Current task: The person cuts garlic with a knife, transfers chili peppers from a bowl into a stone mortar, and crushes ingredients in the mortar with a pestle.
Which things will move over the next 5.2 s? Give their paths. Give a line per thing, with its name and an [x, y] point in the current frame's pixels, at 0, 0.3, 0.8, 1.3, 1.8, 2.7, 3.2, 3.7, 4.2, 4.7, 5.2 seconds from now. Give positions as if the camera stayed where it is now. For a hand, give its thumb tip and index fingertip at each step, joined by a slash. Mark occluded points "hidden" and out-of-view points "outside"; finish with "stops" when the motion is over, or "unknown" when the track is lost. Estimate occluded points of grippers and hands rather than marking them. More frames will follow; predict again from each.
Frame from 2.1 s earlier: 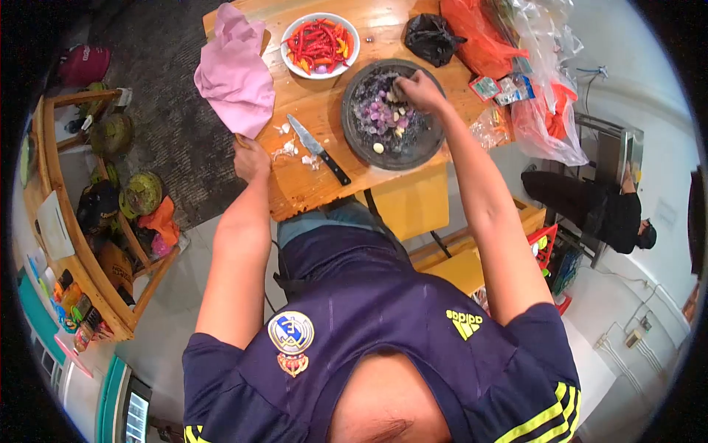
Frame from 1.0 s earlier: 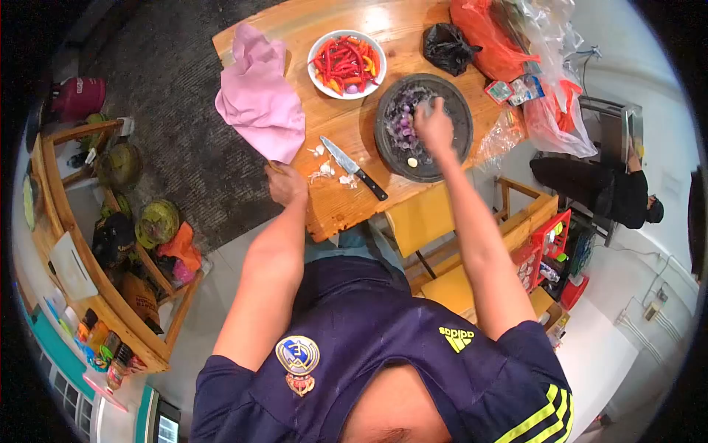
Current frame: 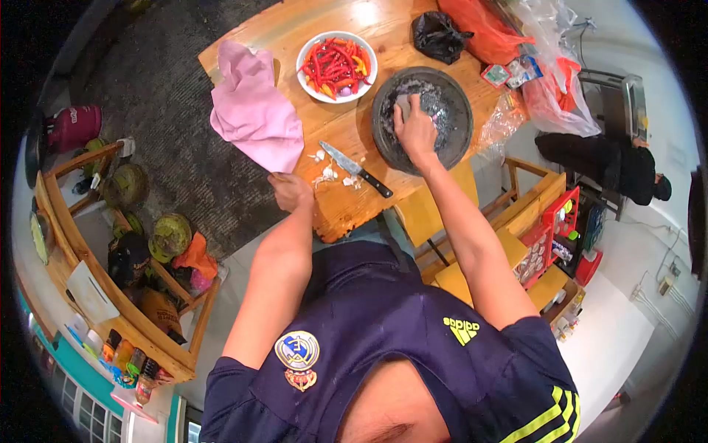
gray stone pestle: [404, 105] [412, 100] [418, 95] [404, 109] [417, 98] [421, 120] [426, 112] [406, 114] [422, 104] [401, 111] [404, 114]
right hand: [395, 108]/[411, 101] [404, 97]/[420, 91] [417, 85]/[428, 85] [397, 109]/[411, 99] [407, 99]/[422, 93] [412, 121]/[425, 112] [420, 110]/[432, 103] [400, 112]/[411, 104] [418, 100]/[427, 99] [394, 113]/[409, 105] [396, 109]/[410, 100]

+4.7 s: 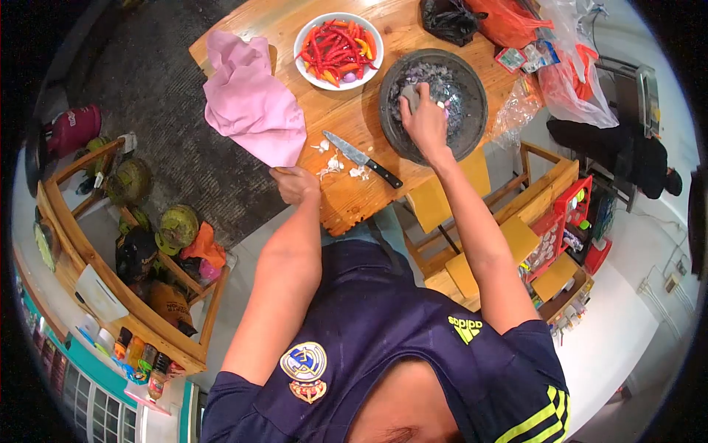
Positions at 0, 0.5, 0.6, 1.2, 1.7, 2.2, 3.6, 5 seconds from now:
gray stone pestle: [410, 97] [414, 100] [420, 92] [435, 89] [413, 105] [425, 85] [427, 84] [413, 92]
right hand: [403, 100]/[419, 91] [405, 95]/[421, 85] [416, 86]/[427, 85] [428, 86]/[438, 79] [404, 106]/[419, 97] [420, 78]/[434, 74] [429, 73]/[439, 65] [405, 93]/[421, 86]

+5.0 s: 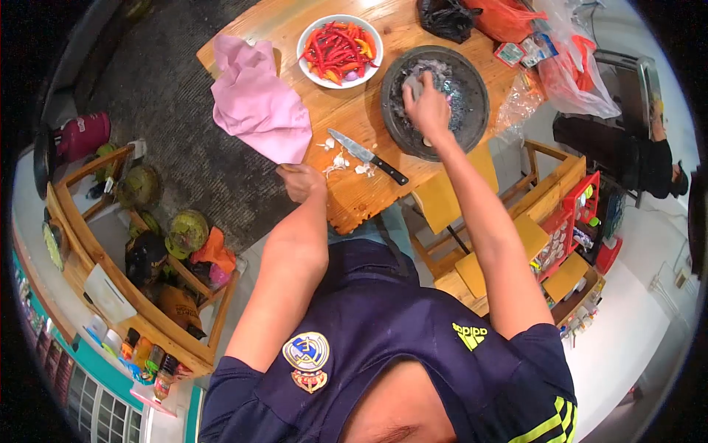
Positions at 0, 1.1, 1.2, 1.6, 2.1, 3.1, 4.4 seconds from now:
gray stone pestle: [414, 87] [425, 80] [428, 70] [429, 83] [427, 86] [422, 97] [406, 95]
right hand: [405, 89]/[421, 82] [422, 82]/[427, 73] [425, 72]/[430, 64] [424, 87]/[434, 75] [420, 84]/[429, 75] [417, 94]/[432, 86] [399, 101]/[415, 97]

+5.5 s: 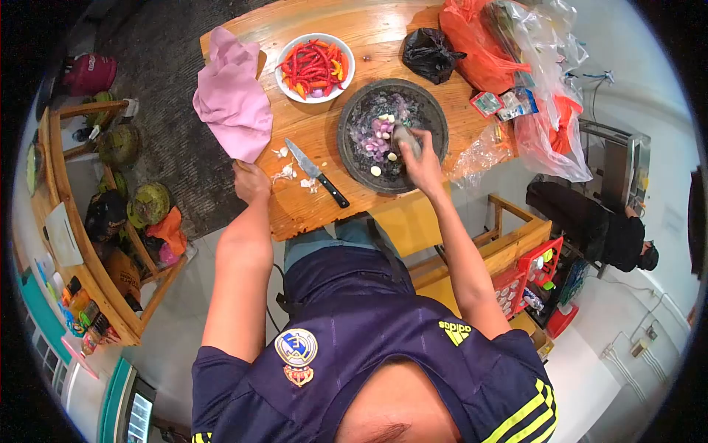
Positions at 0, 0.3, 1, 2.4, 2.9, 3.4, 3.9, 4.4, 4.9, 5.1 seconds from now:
gray stone pestle: [405, 140] [394, 151] [382, 169] [384, 120] [377, 118] [391, 114] [392, 107] [392, 110] [389, 105] [390, 103]
right hand: [403, 143]/[415, 131] [392, 160]/[403, 143] [385, 181]/[386, 161] [376, 121]/[394, 108] [370, 125]/[384, 109] [382, 112]/[398, 113] [381, 104]/[401, 98] [384, 106]/[403, 100] [380, 103]/[402, 96] [381, 100]/[405, 97]

